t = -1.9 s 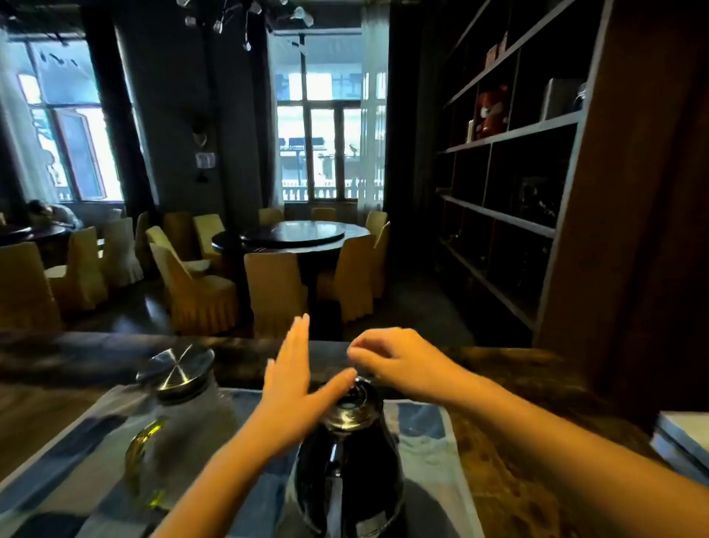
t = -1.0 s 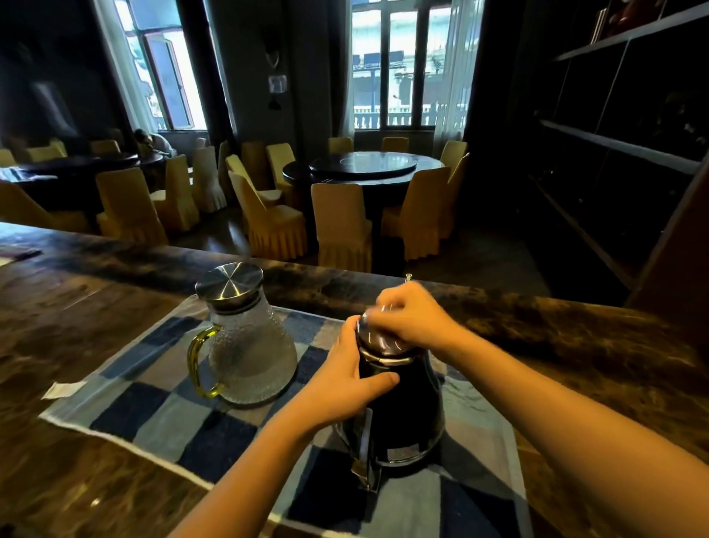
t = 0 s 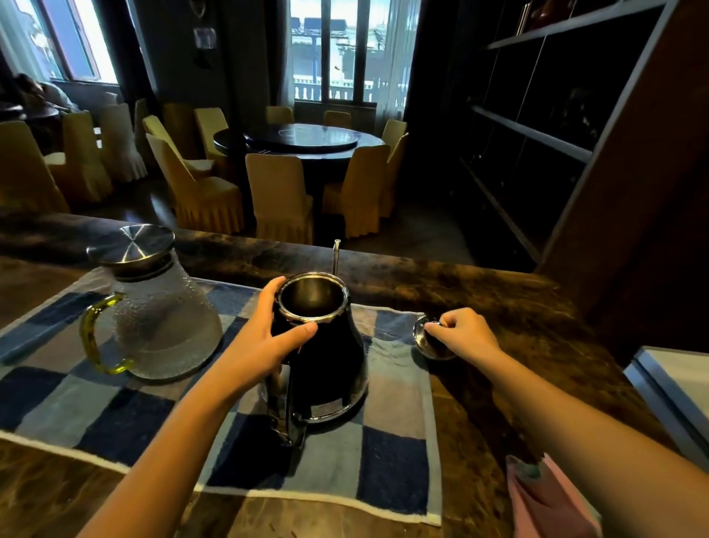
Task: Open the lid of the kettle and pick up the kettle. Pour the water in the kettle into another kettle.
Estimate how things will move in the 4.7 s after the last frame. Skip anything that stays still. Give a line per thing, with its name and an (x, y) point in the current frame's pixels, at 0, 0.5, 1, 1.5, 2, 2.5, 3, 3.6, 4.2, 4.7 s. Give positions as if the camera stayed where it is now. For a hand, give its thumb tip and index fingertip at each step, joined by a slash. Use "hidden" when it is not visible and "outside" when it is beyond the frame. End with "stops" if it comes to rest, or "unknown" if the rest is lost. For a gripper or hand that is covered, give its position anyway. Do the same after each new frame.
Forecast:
round steel kettle lid: (433, 338) (449, 356) stops
glass pitcher with yellow handle and steel top: (158, 307) (158, 307) (158, 307) (158, 307) (154, 308) (168, 316) (164, 212) (397, 209) (438, 276) (433, 273)
left hand: (322, 326)/(297, 276) (313, 322)/(291, 271) (286, 315)/(273, 286) (32, 293)/(28, 277) (105, 275)/(149, 263) (154, 306)/(151, 269) (127, 177)/(124, 131) (391, 175)/(369, 169) (416, 234)/(402, 261) (388, 242)/(400, 269)
right hand: (424, 321)/(442, 344) (443, 346)/(454, 352) (239, 208)/(239, 184) (57, 348)/(95, 262) (102, 336)/(99, 300) (156, 287)/(161, 321) (196, 130)/(189, 161) (366, 86)/(419, 103) (374, 203)/(412, 210) (344, 201)/(386, 197)

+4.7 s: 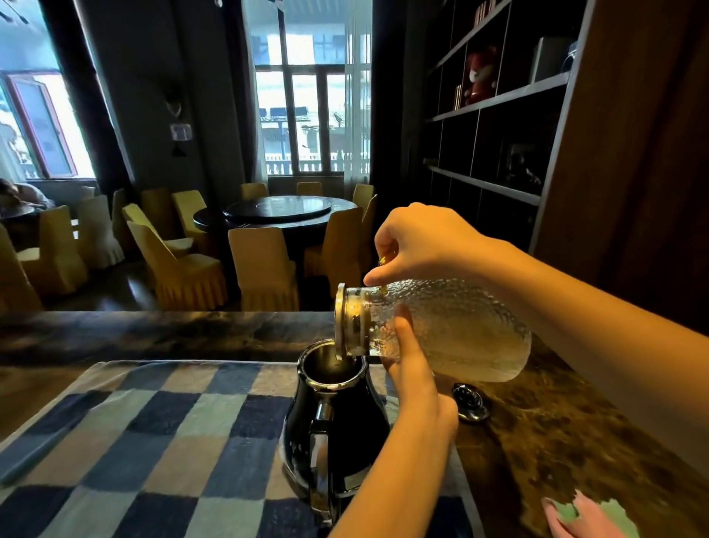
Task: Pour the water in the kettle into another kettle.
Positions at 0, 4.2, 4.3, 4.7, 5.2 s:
glass pitcher with yellow handle and steel top: (440, 326) (427, 338) (430, 341) (439, 364) (429, 335)
right hand: (358, 275)/(393, 268) (347, 270)/(382, 269) (351, 270)/(385, 271) (398, 282)/(429, 295) (439, 239)/(458, 264)

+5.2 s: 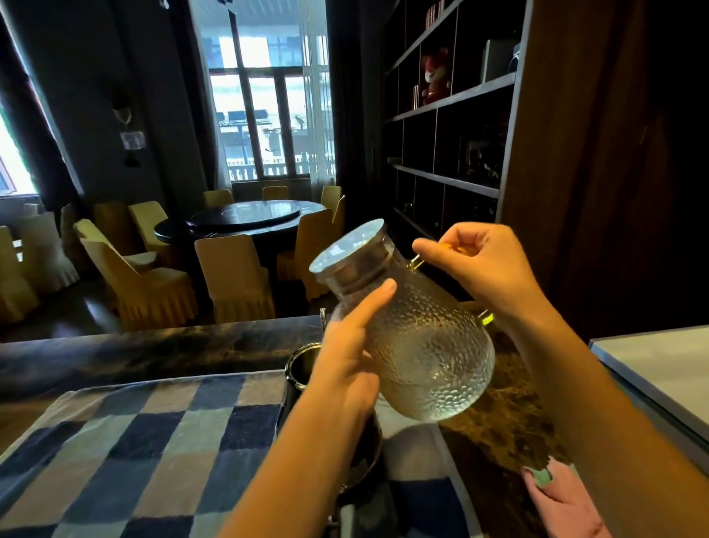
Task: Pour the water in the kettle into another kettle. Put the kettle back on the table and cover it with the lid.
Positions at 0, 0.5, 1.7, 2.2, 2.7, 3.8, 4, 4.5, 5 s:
round steel kettle lid: (443, 393) (443, 393) (443, 393) (443, 393) (443, 393) (385, 330) (319, 339) (313, 367) (312, 372)
glass pitcher with yellow handle and steel top: (410, 329) (238, 268) (168, 412) (167, 412) (175, 414) stops
left hand: (405, 287)/(389, 280) (225, 226)/(243, 214) (128, 416)/(163, 378) (138, 410)/(146, 379) (264, 360)/(252, 345) (314, 406)/(308, 409) (320, 398)/(304, 382) (331, 400)/(301, 365) (335, 399)/(300, 367)
right hand: (413, 240)/(431, 262) (270, 189)/(272, 224) (123, 432)/(116, 444) (114, 456)/(138, 419) (339, 318)/(323, 316) (377, 339)/(371, 322) (311, 357)/(294, 329) (309, 382)/(288, 351) (296, 372)/(290, 358)

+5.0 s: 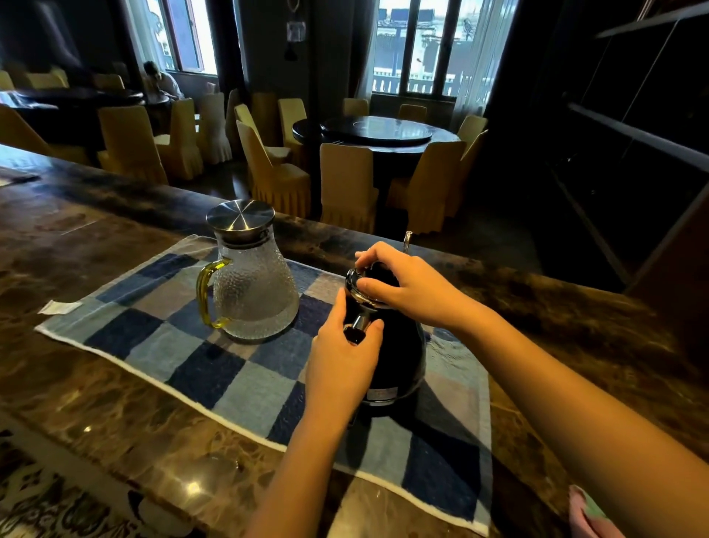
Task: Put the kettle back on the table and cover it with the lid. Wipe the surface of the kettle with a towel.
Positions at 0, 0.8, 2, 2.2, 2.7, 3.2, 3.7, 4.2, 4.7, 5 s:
round steel kettle lid: (371, 285) (371, 283) (391, 281) stops
pink and green cloth: (589, 517) (589, 517) (603, 509) (556, 469) (418, 292) (397, 324) (405, 338) (400, 351) (392, 349) (411, 331)
left hand: (383, 318)/(361, 275) (382, 323)/(366, 282) (406, 298)/(387, 243) (428, 306)/(397, 242) (416, 297)/(409, 252) (393, 278)/(401, 255) (391, 275)/(401, 253) (386, 275)/(399, 249) (383, 281)/(387, 246) (406, 290)/(397, 268)
right hand: (355, 278)/(355, 264) (359, 279)/(364, 235) (599, 507)/(565, 495) (584, 427)/(551, 414) (440, 261)/(411, 256) (419, 302)/(414, 276) (420, 332)/(420, 307) (393, 352)/(438, 329) (422, 311)/(418, 288) (431, 300)/(408, 290)

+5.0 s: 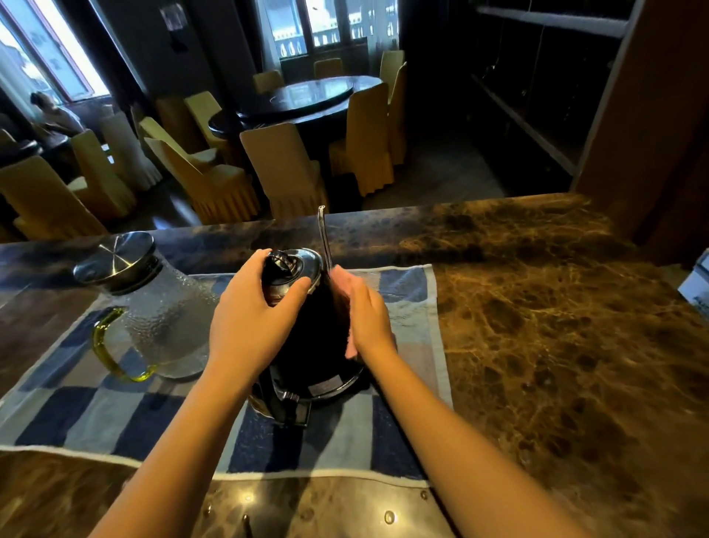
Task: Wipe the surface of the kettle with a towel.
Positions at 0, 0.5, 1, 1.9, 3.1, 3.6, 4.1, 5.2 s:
pink and green cloth: (346, 311) (354, 320) (346, 306) (352, 289) (343, 335) (330, 345) (333, 296) (339, 288)
right hand: (351, 274)/(325, 271) (330, 270)/(318, 286) (345, 275)/(325, 277) (342, 266)/(345, 271) (313, 349)/(331, 297) (335, 345)/(340, 295) (339, 274)/(324, 270) (333, 265)/(320, 268)

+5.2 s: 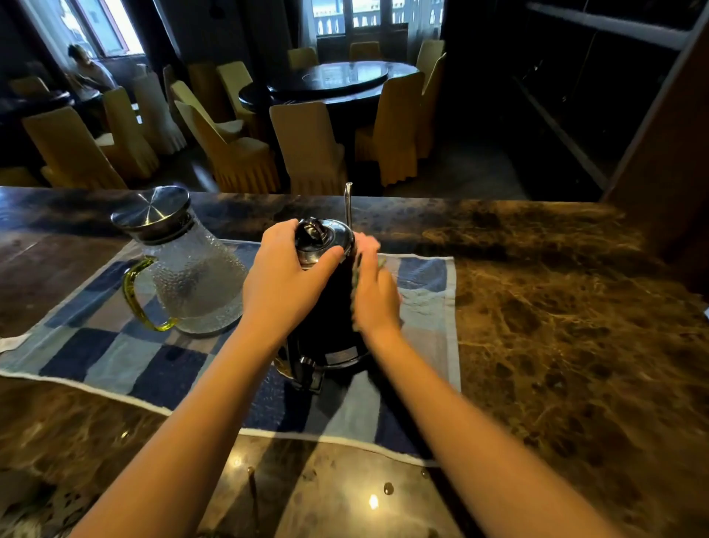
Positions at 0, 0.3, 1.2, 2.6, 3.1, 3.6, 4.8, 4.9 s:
pink and green cloth: (363, 266) (375, 285) (375, 268) (352, 205) (365, 274) (356, 310) (362, 317) (369, 336)
left hand: (347, 245)/(325, 229) (339, 244)/(318, 224) (340, 244)/(318, 221) (341, 248)/(314, 215) (341, 246)/(310, 212) (338, 244)/(314, 222) (335, 242)/(311, 216) (335, 241)/(310, 215)
right hand: (362, 241)/(346, 245) (377, 272)/(366, 264) (372, 232)/(357, 245) (363, 164)/(325, 190) (357, 236)/(339, 256) (385, 273)/(363, 264) (374, 217)/(340, 226) (375, 252)/(345, 261)

